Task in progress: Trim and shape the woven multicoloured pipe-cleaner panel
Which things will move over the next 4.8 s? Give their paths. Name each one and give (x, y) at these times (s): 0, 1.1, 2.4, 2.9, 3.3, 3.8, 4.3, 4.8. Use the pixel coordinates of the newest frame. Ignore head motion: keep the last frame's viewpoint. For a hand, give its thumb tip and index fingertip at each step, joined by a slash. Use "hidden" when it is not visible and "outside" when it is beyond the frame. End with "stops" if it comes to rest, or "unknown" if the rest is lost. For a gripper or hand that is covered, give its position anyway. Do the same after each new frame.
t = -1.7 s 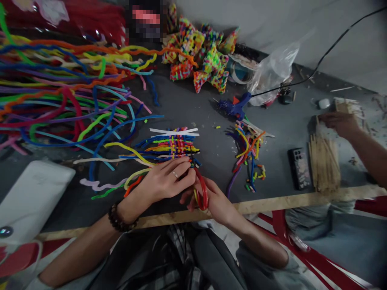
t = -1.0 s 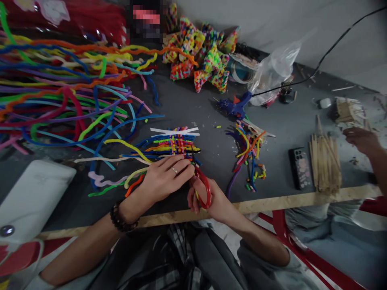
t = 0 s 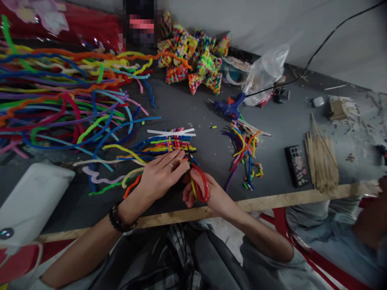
red and yellow scissors: (197, 179) (197, 175) (196, 171) (196, 172) (196, 171) (195, 167) (196, 168) (195, 165)
right hand: (189, 169)/(186, 183) (187, 166)/(184, 178) (189, 161)/(185, 176) (187, 170)/(190, 194) (187, 165)/(188, 189) (189, 158)/(186, 175) (189, 161)/(192, 191) (189, 156)/(184, 171)

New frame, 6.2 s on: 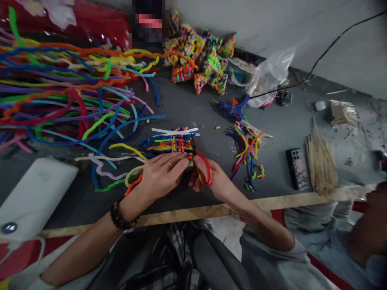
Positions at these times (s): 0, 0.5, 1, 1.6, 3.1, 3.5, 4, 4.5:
red and yellow scissors: (200, 163) (203, 161) (199, 160) (200, 159) (199, 161) (201, 162) (208, 156) (219, 144)
woven multicoloured pipe-cleaner panel: (179, 147) (183, 152) (183, 155) stops
left hand: (182, 166)/(189, 164) (177, 150)/(186, 133) (179, 148)/(189, 136) (182, 148)/(188, 137) (181, 149)/(187, 139) (181, 147)/(186, 139) (182, 149)/(185, 135) (178, 151)/(185, 137)
right hand: (193, 156)/(193, 173) (197, 153)/(198, 168) (191, 154)/(193, 169) (189, 151)/(194, 168) (190, 166)/(202, 181) (190, 164)/(200, 176) (199, 155)/(206, 169) (208, 142)/(213, 149)

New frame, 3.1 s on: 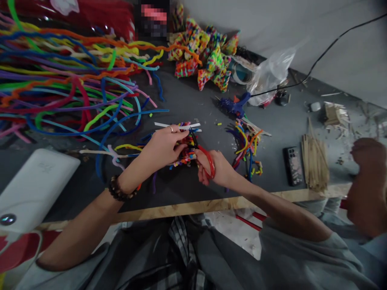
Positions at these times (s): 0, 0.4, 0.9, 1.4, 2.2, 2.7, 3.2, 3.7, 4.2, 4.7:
red and yellow scissors: (203, 155) (204, 156) (211, 151) (222, 139) (207, 123) (200, 115) (201, 116) (210, 115) (205, 122) (200, 128)
left hand: (183, 144)/(189, 134) (184, 142)/(189, 134) (185, 144)/(188, 130) (180, 146)/(188, 132) (180, 155)/(185, 146) (177, 152)/(178, 151) (181, 154)/(180, 149) stops
right hand: (193, 160)/(204, 175) (193, 158)/(203, 170) (202, 149)/(208, 164) (212, 136)/(215, 144) unknown

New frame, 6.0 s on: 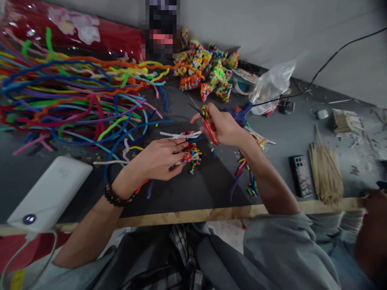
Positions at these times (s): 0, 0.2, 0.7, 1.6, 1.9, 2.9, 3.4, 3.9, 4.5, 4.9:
red and yellow scissors: (206, 120) (204, 127) (202, 126) (196, 118) (188, 108) (161, 89) (151, 84) (190, 98) (205, 165) (201, 167)
woven multicoloured pipe-cleaner panel: (188, 155) (189, 155) (189, 154) (188, 156) (188, 155) (186, 152) (186, 153) (183, 156) (157, 155) (159, 159)
folded white pipe cleaner: (180, 135) (180, 135) (180, 135) (179, 136) (176, 135) (170, 128) (167, 128) (176, 130) (182, 137) (182, 137)
left hand: (184, 162)/(189, 156) (183, 163)/(189, 156) (183, 164)/(189, 158) (185, 164)/(192, 154) (184, 163)/(194, 153) (185, 164)/(194, 155) (185, 165)/(194, 155) (179, 173)/(186, 161) (154, 173)/(165, 154) (155, 175)/(166, 160)
right hand: (200, 130)/(199, 120) (199, 140)/(203, 130) (204, 135)/(205, 130) (199, 128)/(205, 127) (192, 120)/(197, 120) (168, 108)/(176, 103) (166, 103)/(169, 99) (190, 111)/(198, 110) (185, 172)/(196, 174) (181, 171)/(192, 166)

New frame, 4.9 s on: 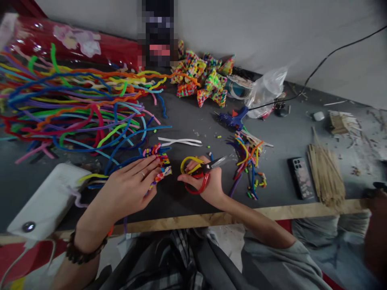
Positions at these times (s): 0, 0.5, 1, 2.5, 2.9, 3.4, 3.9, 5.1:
red and yellow scissors: (198, 172) (251, 155) (249, 143) (220, 172) (217, 171) (204, 188) (201, 190) (196, 198)
woven multicoloured pipe-cleaner panel: (157, 164) (164, 167) (176, 173) (181, 178) (178, 180) (175, 178) (176, 181) (175, 185)
left hand: (154, 180)/(164, 165) (161, 185)/(171, 171) (170, 192)/(184, 178) (181, 164)/(188, 162) (186, 162)/(185, 162) (187, 161)/(181, 170) (188, 164)/(178, 174) (187, 169)/(175, 177)
right hand: (179, 176)/(190, 170) (229, 150)/(241, 151) (228, 139)/(237, 143) (206, 174)/(207, 171) (205, 169)/(202, 173) (197, 192)/(194, 193) (198, 194)/(192, 195) (186, 196)/(191, 208)

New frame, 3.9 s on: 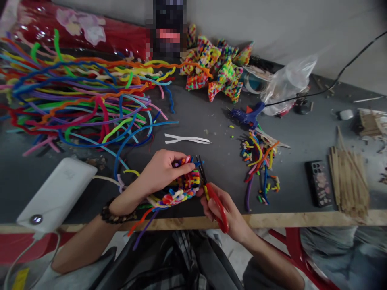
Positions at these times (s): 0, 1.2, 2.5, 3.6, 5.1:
red and yellow scissors: (209, 193) (203, 201) (230, 169) (199, 187) (227, 152)
woven multicoloured pipe-cleaner panel: (182, 182) (180, 186) (166, 178) (153, 166) (178, 172)
left hand: (196, 165)/(184, 174) (194, 170)/(180, 178) (179, 162)/(169, 164) (163, 151)/(155, 150) (176, 152)/(185, 144)
right hand: (205, 198)/(199, 198) (192, 198)/(196, 211) (233, 162)/(213, 172) (169, 191)/(186, 187) (206, 154)/(211, 152)

